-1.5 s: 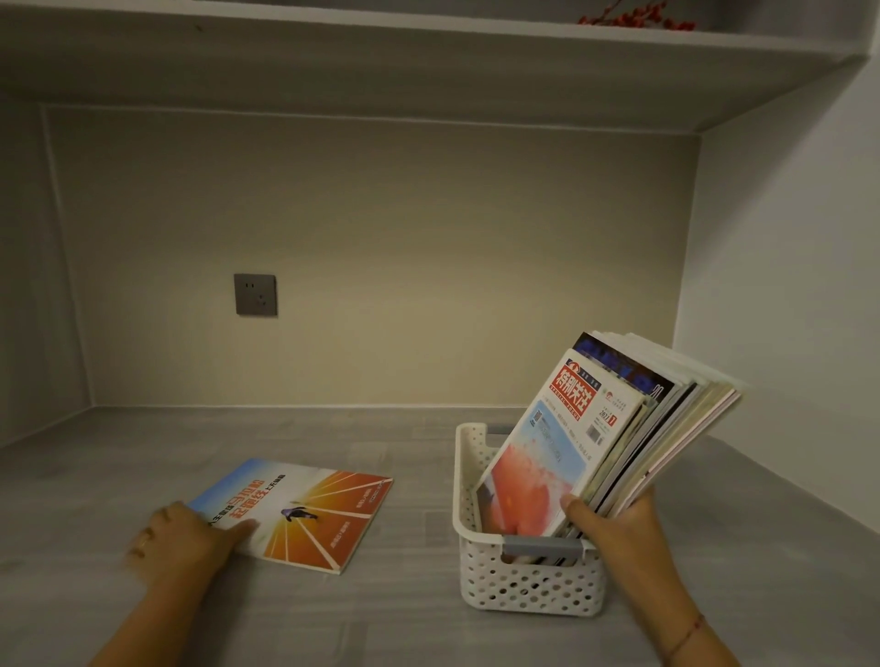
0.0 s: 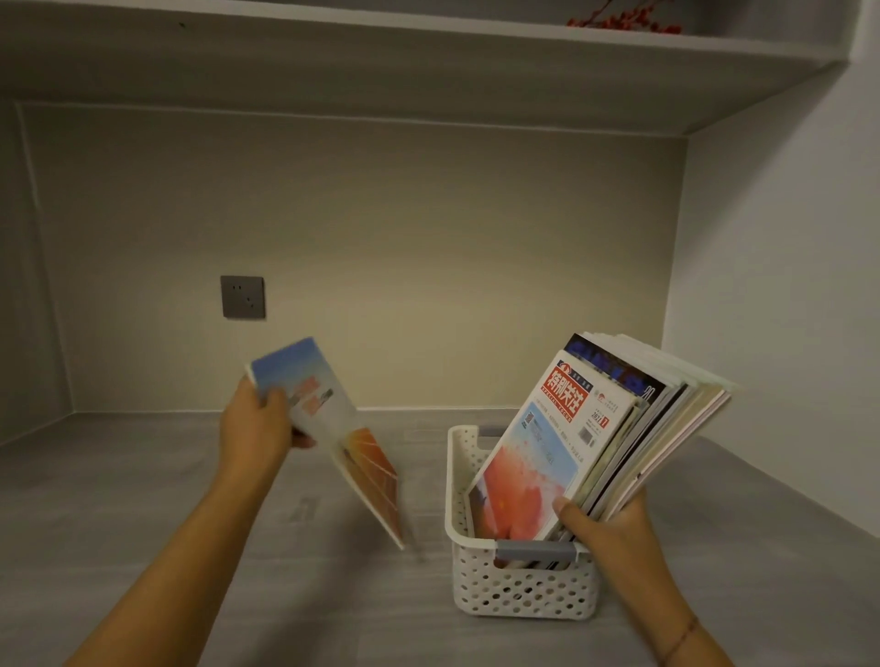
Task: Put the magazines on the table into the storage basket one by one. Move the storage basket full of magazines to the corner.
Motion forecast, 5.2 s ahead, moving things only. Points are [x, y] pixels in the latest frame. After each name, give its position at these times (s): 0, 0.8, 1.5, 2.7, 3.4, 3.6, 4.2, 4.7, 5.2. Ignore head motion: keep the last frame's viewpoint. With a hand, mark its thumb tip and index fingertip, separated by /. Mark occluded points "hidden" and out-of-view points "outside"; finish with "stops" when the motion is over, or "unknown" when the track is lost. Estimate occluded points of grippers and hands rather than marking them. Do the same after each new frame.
magazine with orange sunburst and pink desert covers: [334, 433] [555, 440] [535, 453] [708, 440] [774, 430] [783, 428] [786, 425] stops
white perforated storage basket: [520, 547] [520, 547] [523, 548] [700, 522] [769, 507] [781, 505] [785, 501] [781, 496] [790, 495]
stack of assorted magazines: [595, 443] [628, 433] [620, 436] [796, 428] [860, 416] [865, 417] stops
left hand: [274, 391]/[284, 379] [549, 417]/[538, 411] [472, 482]/[497, 486] [680, 475]/[657, 459] [752, 463]/[703, 444] [762, 460]/[715, 449] [767, 453]/[728, 448] [760, 441]/[717, 452] [767, 446]/[735, 456]
right hand: [551, 501]/[592, 453] [547, 499]/[591, 449] [548, 498]/[587, 448] [764, 476]/[764, 435] [837, 468]/[832, 429] [853, 464]/[850, 428] [851, 450]/[877, 439] [853, 441]/outside [853, 458]/outside

